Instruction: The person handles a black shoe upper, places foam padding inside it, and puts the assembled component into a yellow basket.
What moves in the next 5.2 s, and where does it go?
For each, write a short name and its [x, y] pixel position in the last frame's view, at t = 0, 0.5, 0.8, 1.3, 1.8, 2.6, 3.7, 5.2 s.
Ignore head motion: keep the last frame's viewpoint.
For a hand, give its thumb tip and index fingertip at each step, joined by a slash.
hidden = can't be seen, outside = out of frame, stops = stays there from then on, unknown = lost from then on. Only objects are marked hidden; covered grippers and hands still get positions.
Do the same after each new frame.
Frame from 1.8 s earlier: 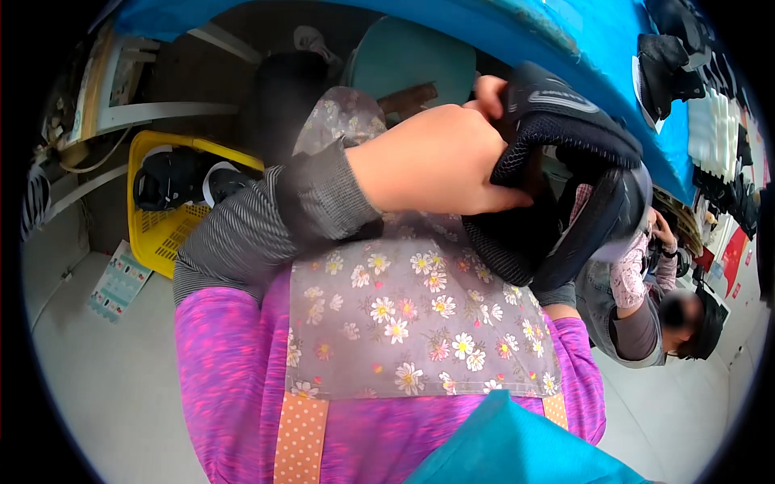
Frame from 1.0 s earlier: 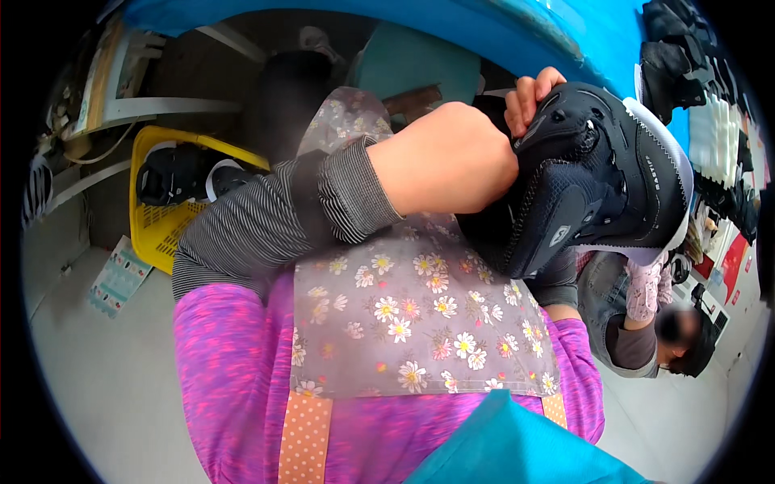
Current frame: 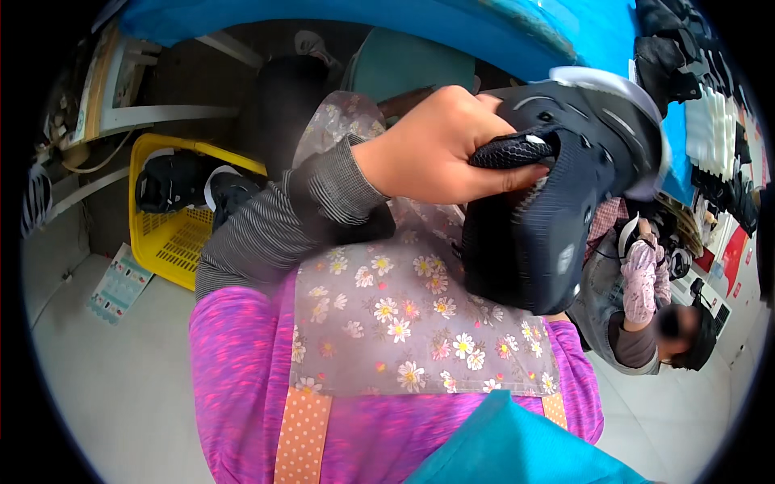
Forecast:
black shoe upper: [563, 181] [538, 182] [520, 134] [352, 8] [300, 13] [487, 10] [379, 26] [360, 71]
stack of black shoe uppers: hidden hidden hidden hidden hidden hidden [239, 256] [261, 235]
left hand: [514, 181]/[499, 165] [478, 109]/[486, 78] [423, 75]/[445, 67] [368, 19]/[409, 23] [332, 4]/outside [439, 37]/[434, 8] [258, 214]/[265, 209] [268, 252]/[264, 256]
right hand: [607, 117]/[591, 96] [536, 107]/[520, 90] [507, 85]/[501, 67] [478, 40]/[451, 62] [418, 110]/[408, 92] [428, 115]/[416, 70] [417, 102]/[405, 58] [392, 157]/[388, 124]

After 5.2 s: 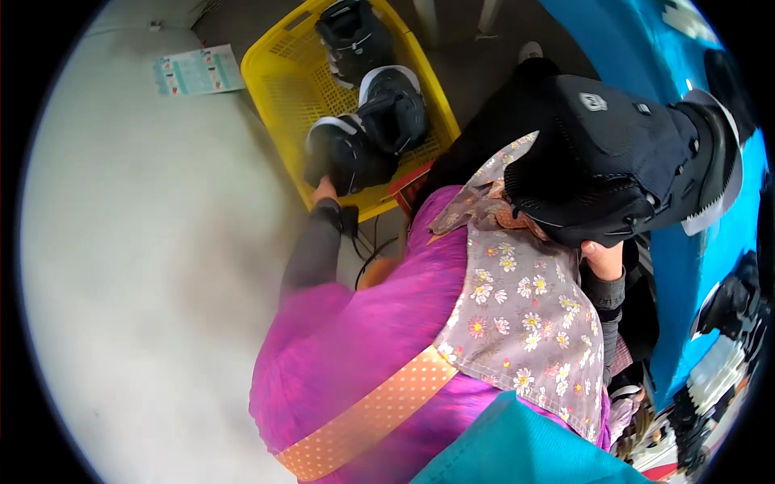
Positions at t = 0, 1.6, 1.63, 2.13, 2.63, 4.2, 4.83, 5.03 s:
black shoe upper: [618, 157] [346, 150] [344, 150] [346, 150] [350, 137] [337, 149] [335, 159] [330, 159]
stack of black shoe uppers: [346, 154] [368, 159] [367, 159] [371, 153] [377, 145] [365, 156] [367, 156] [364, 149]
left hand: [342, 174]/[333, 173] [320, 178]/[310, 177] [326, 166]/[314, 170] [340, 166]/[321, 172] [382, 154]/[369, 156] [350, 145]/[348, 151] [379, 175]/[385, 179] [374, 171]/[379, 172]
right hand: [583, 243]/[589, 208] [537, 184]/[531, 174] [537, 186]/[532, 176] [542, 190]/[536, 180] [543, 196]/[538, 186] [543, 191]/[536, 187] [554, 191]/[546, 188] [561, 189]/[553, 187]

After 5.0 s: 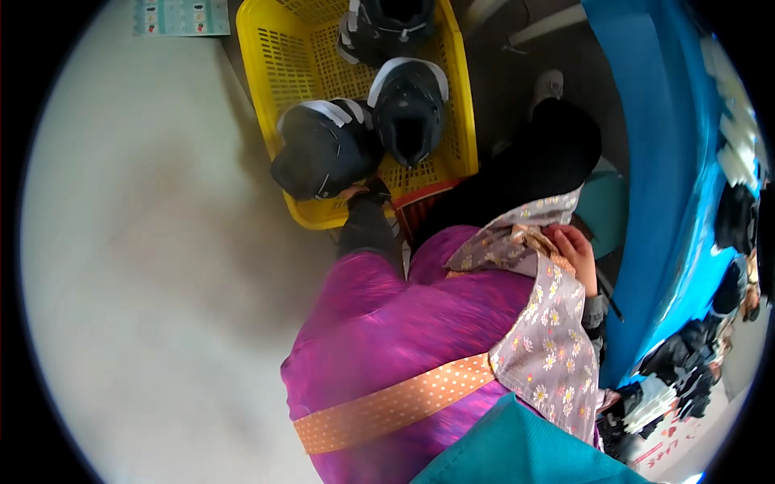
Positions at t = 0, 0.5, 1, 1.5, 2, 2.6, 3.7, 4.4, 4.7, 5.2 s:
black shoe upper: [315, 151] [305, 154] [271, 73] [261, 87] [253, 39] [259, 47] stops
stack of black shoe uppers: [349, 145] [331, 138] [303, 72] [296, 80] [288, 40] [299, 63] stops
black shoe upper: [734, 218] [734, 218] [734, 218] [734, 218] [734, 218] [734, 218] [734, 218] [737, 217] [711, 276] [707, 258]
left hand: [357, 171]/[360, 172] [337, 165]/[332, 161] [300, 109]/[296, 96] [300, 104]/[294, 88] [256, 83]/[271, 66] [415, 81]/[415, 38] [566, 134]/[547, 127] [736, 192]/[740, 181] [714, 246]/[722, 244] [719, 251]/[737, 209]
right hand: [557, 233]/[549, 228] [555, 243]/[549, 239] [555, 244]/[550, 244] [553, 242]/[547, 243] [553, 241]/[549, 245] [550, 240]/[545, 243] [588, 279]/[583, 267] [603, 326]/[603, 311] [633, 331]/[634, 320] [732, 252]/[730, 255]

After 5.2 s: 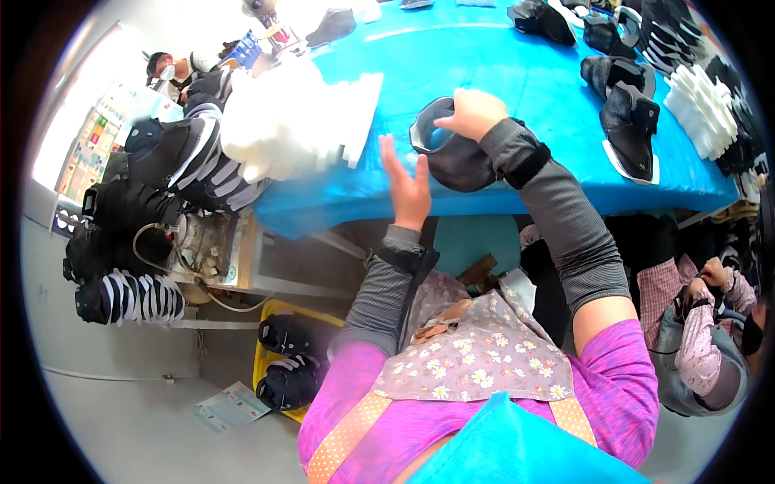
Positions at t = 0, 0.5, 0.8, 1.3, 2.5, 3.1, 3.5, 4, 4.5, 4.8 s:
black shoe upper: [460, 148] [466, 141] [467, 144] [467, 144] [467, 144] [467, 144] [467, 144] [467, 144] [467, 144] [464, 175]
white foam padding piece: hidden [353, 115] [365, 120] [375, 122] [414, 191] [452, 209] [453, 213] [453, 214] [513, 127] [397, 146]
bunch of white foam padding pieces: [357, 117] [345, 121] [358, 128] [372, 131] [354, 137] stops
left hand: [426, 158]/[392, 135] [365, 152]/[347, 144] [381, 154]/[360, 147] [379, 174]/[362, 154] [352, 179]/[327, 149] [457, 260]/[446, 234] [464, 262]/[451, 239] [470, 263]/[458, 242] [401, 135]/[390, 131] [421, 145]/[412, 129]
right hand: [442, 115]/[458, 105] [467, 103]/[481, 88] [382, 156]/[390, 136] [385, 165]/[397, 140] [511, 203]/[499, 179] [479, 246]/[480, 198] [476, 254]/[475, 206] [474, 261]/[474, 208] [552, 153]/[550, 125] [425, 117]/[413, 116]

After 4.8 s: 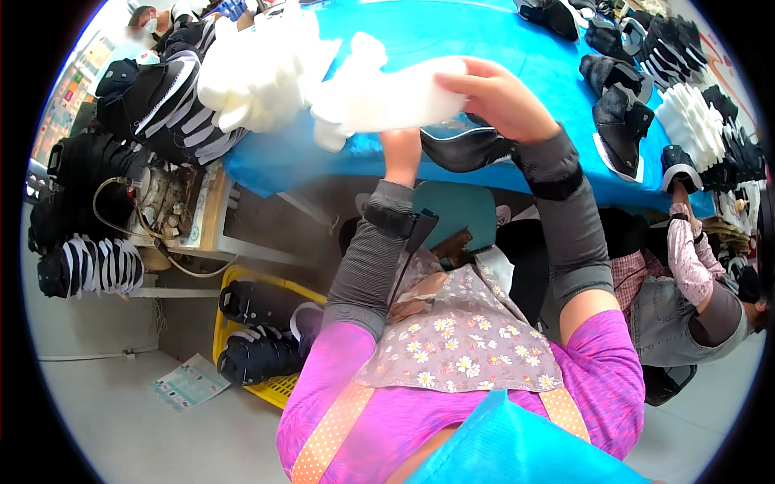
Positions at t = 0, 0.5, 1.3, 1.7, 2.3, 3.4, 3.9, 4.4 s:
white foam padding piece: [406, 97] [399, 127] [471, 125] [471, 125] [470, 125] [447, 122] [442, 117] [441, 112]
left hand: [419, 104]/[411, 88] [443, 134]/[431, 115] [447, 153]/[415, 107] [450, 154]/[420, 108] [451, 153]/[423, 108] [439, 114]/[425, 120] [439, 110]/[424, 85] [428, 105]/[427, 82]
right hand: [444, 70]/[426, 69] [417, 109]/[415, 103] [495, 133]/[483, 106] [495, 131]/[486, 106] [493, 129]/[484, 108] [465, 125]/[455, 101] [459, 123]/[462, 110] [450, 120]/[455, 111]

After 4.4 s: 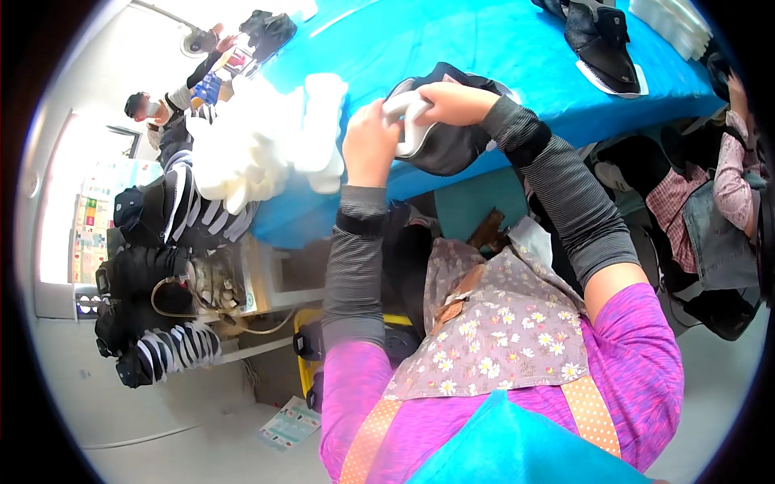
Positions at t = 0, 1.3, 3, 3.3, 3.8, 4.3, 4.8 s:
left hand: [392, 118]/[382, 97] [398, 91]/[379, 69] [389, 131]/[387, 125] [407, 155]/[393, 139] [429, 144]/[414, 107] [431, 140]/[420, 118] [456, 127]/[435, 96]
right hand: [418, 123]/[422, 110] [413, 117]/[422, 107] [425, 120]/[410, 113] [430, 122]/[413, 118] [439, 121]/[421, 118] stops

